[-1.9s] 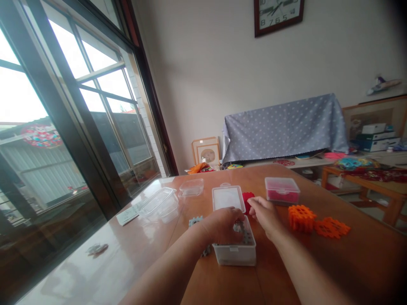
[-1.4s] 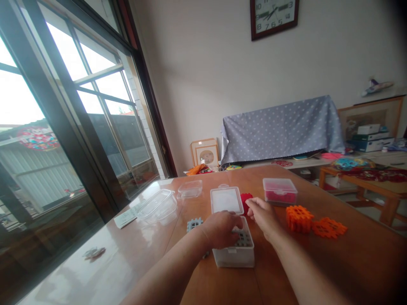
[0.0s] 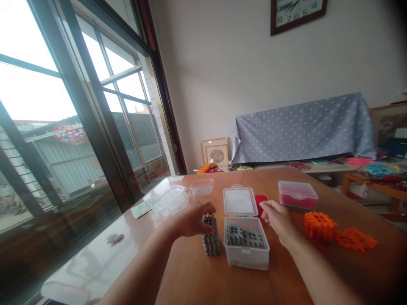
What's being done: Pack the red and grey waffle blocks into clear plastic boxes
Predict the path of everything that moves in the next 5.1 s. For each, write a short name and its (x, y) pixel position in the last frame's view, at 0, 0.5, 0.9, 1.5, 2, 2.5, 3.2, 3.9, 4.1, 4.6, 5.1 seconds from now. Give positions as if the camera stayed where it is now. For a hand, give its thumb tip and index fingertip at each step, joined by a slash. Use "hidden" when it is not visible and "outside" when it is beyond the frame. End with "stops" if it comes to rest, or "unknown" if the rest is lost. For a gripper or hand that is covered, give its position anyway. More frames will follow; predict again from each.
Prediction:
grey waffle block: (209, 222) (234, 214) (252, 228) (256, 238) (253, 235) (253, 235) (253, 235) hidden hidden hidden hidden
grey waffle block: hidden hidden (208, 220) (208, 220) (208, 222) (208, 223) (236, 219) (252, 230) (251, 231) (255, 239) (253, 234)
left hand: (211, 231)/(215, 215) (238, 226)/(239, 211) (257, 243)/(258, 227) (247, 235)/(255, 237) (237, 220)/(244, 219) (210, 230)/(213, 213) (241, 231)/(242, 216) (258, 245)/(259, 230) (256, 244)/(260, 230) (249, 235)/(258, 239) (235, 221)/(244, 221)

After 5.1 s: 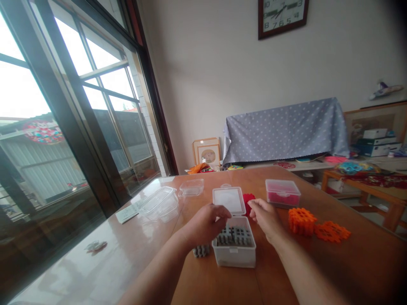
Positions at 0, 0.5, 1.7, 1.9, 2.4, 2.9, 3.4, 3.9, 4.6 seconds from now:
grey waffle block: (197, 225) (197, 226) (239, 231) (242, 235) (240, 231) (240, 231) (240, 231) (240, 231) hidden
left hand: (223, 221)/(231, 221) (198, 237)/(202, 218) (241, 241)/(247, 230) (234, 236)/(243, 235) (219, 221)/(227, 220) (241, 242)/(246, 246) (227, 217)/(229, 224) (183, 205)/(191, 213) (182, 206)/(190, 211)
right hand: (249, 201)/(250, 208) (248, 203)/(249, 210) (249, 201)/(250, 208) (249, 201)/(250, 208) (248, 202)/(249, 209) (248, 202)/(249, 209) (248, 202)/(249, 209) (252, 200)/(253, 204) (199, 235)/(192, 219)

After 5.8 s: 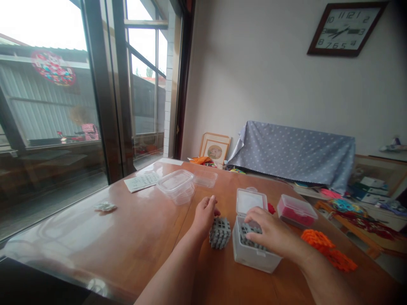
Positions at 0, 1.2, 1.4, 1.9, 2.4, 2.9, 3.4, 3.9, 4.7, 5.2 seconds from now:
grey waffle block: (221, 225) (220, 224) (240, 216) (264, 231) (260, 233) hidden hidden hidden hidden hidden
grey waffle block: hidden hidden (221, 226) (221, 226) (221, 226) (221, 226) (221, 226) (221, 226) (251, 228) (250, 231)
right hand: (250, 235)/(247, 226) (225, 232)/(217, 218) (241, 226)/(233, 210) (267, 238)/(261, 227) (258, 233)/(258, 229) (251, 231)/(250, 226) (226, 234)/(218, 221) (229, 236)/(220, 220) (253, 236)/(250, 228) (250, 235)/(245, 232)

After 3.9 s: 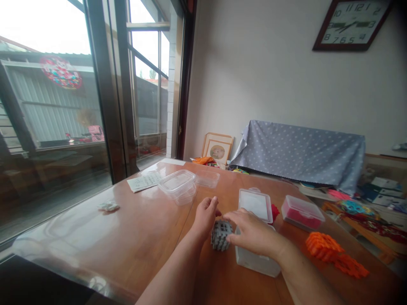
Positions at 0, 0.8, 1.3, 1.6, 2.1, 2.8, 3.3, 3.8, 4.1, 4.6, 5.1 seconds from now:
grey waffle block: (223, 227) (254, 230) (252, 232) (249, 229) stops
grey waffle block: hidden (222, 229) (222, 229) (222, 229) (222, 228) (267, 231) (267, 234) stops
left hand: (218, 197)/(219, 206) (218, 197)/(219, 206) (219, 197)/(219, 206) (219, 197)/(219, 206) (218, 197)/(219, 206) (219, 198)/(219, 207) (219, 198)/(218, 207) (223, 199)/(219, 209) (227, 201)/(221, 209) (229, 221)/(225, 215) (228, 238)/(227, 223)
right hand: (230, 238)/(221, 221) (256, 238)/(253, 230) (253, 237)/(248, 233) (240, 231)/(235, 220) (225, 237)/(219, 226) (270, 239)/(263, 224) (268, 238)/(264, 231) (285, 210)/(280, 216) (278, 213)/(273, 224) (273, 215)/(269, 224) (272, 216)/(270, 226)

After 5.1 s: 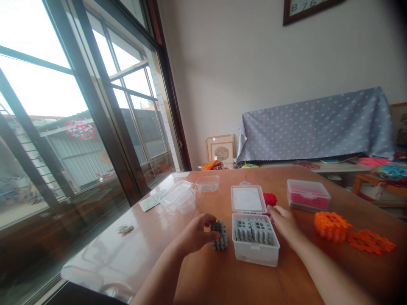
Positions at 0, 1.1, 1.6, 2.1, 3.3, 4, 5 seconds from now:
grey waffle block: (218, 228) (245, 229) (244, 231) (244, 226) (244, 226) hidden hidden
grey waffle block: hidden hidden hidden (221, 232) (226, 214) (246, 231) (246, 231)
left hand: (218, 237)/(217, 223) (239, 237)/(248, 234) (239, 239)/(247, 243) (224, 220)/(230, 223) (228, 214)/(227, 212) (241, 235)/(245, 231) (236, 233)/(245, 236)

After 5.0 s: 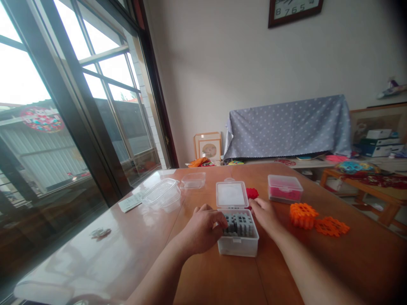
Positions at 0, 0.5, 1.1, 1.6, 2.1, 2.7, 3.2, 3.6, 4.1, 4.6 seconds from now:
left hand: (218, 229)/(227, 231) (213, 226)/(220, 226) (218, 245)/(224, 237) (220, 247)/(225, 237) (221, 247)/(224, 232) (220, 247)/(224, 232) (213, 240)/(215, 227) (197, 233)/(198, 218) (197, 238)/(199, 215) (194, 245)/(199, 234)
right hand: (250, 200)/(252, 210) (250, 201)/(248, 207) (237, 232)/(233, 238) (239, 232)/(229, 222) (235, 241)/(226, 225) (233, 240)/(226, 226) (232, 240)/(227, 225) (238, 220)/(236, 211) stops

